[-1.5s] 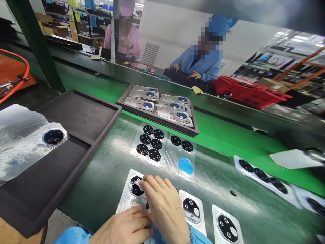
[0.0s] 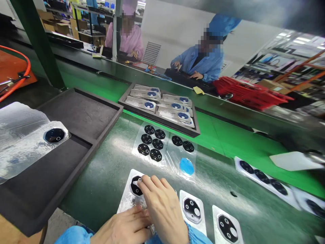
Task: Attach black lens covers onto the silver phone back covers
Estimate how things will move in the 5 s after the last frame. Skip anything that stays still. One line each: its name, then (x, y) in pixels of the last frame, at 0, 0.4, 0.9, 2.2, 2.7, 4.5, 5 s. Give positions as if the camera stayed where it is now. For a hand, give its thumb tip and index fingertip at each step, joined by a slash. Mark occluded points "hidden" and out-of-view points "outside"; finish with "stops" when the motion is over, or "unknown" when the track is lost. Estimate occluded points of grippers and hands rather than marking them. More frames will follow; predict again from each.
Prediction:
black tweezers with white wipe: (138, 182) (137, 181) (137, 182) (137, 182) (136, 180) (238, 190) (239, 190)
right hand: (147, 188)/(140, 191) (146, 186)/(141, 192) (143, 183)/(143, 190) (142, 184)/(143, 192) (142, 184)/(143, 190) (267, 200)/(260, 190) (243, 212)/(237, 215)

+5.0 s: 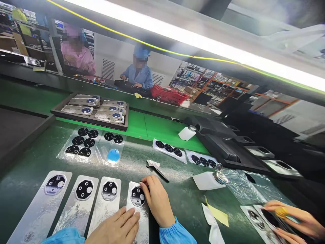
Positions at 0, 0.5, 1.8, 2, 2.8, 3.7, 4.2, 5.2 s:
small black piece: hidden hidden (144, 217) (147, 215) (157, 207) (149, 195) (143, 193) (138, 191)
left hand: outside/(139, 223) outside/(138, 222) (138, 226)/(135, 222) unknown
right hand: (143, 181)/(142, 186) (143, 179)/(142, 187) (147, 213)/(148, 217) unknown

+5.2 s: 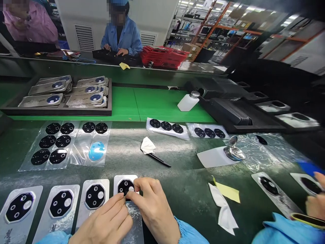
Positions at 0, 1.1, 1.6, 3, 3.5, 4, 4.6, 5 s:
small black piece: (125, 197) (128, 197) (129, 196) (129, 184) (124, 187) (124, 188) (126, 187) (139, 179)
left hand: (122, 217)/(128, 218) (124, 218)/(129, 219) (125, 218)/(130, 218) (120, 208)/(127, 206) (121, 208)/(126, 208) (123, 208)/(126, 209) (121, 208)/(127, 208) (125, 212)/(127, 215)
right hand: (138, 191)/(130, 196) (138, 190)/(133, 197) (140, 187)/(135, 195) (139, 181)/(132, 187) (133, 182)/(129, 190) (134, 183)/(131, 190) (138, 177)/(130, 186) (152, 168)/(150, 181)

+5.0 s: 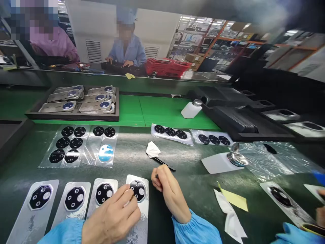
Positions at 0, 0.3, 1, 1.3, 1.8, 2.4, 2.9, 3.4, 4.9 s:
small black piece: (146, 179) (155, 173) (128, 186) (118, 194) (102, 201) (100, 201) (101, 200) (108, 191) (105, 191)
left hand: (133, 209)/(135, 212) (107, 236)/(110, 242) (96, 221)/(103, 223) (95, 222)/(104, 221) (98, 221)/(104, 220) (99, 220)/(104, 220) (99, 220)/(104, 220) (100, 220)/(104, 221) (96, 210)/(102, 210)
right hand: (159, 169)/(157, 182) (156, 175)/(157, 173) (132, 190)/(128, 191) (123, 196)/(117, 196) (111, 195)/(105, 201) (110, 193)/(105, 200) (110, 192)/(106, 199) (115, 187)/(108, 193) (111, 185)/(107, 192)

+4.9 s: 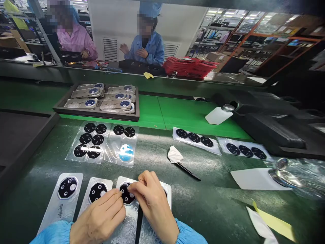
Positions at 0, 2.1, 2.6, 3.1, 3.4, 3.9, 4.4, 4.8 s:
small black piece: (128, 190) hidden hidden (119, 201) (113, 190) (112, 191) (96, 202) (95, 201)

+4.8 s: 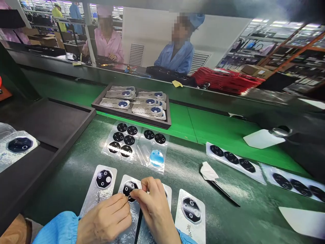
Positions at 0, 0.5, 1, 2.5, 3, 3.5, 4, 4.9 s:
small black piece: (130, 195) (129, 197) (129, 195) (141, 181) (133, 185) (126, 189) (127, 187) (128, 187)
left hand: (129, 211)/(130, 214) (129, 209)/(129, 215) (129, 211)/(128, 216) (125, 203)/(127, 207) (124, 203)/(127, 207) (126, 202)/(127, 207) stops
right hand: (138, 191)/(132, 195) (138, 191)/(132, 196) (137, 189)/(132, 197) (144, 182)/(142, 185) (139, 182)/(134, 187) (132, 182)/(128, 189) stops

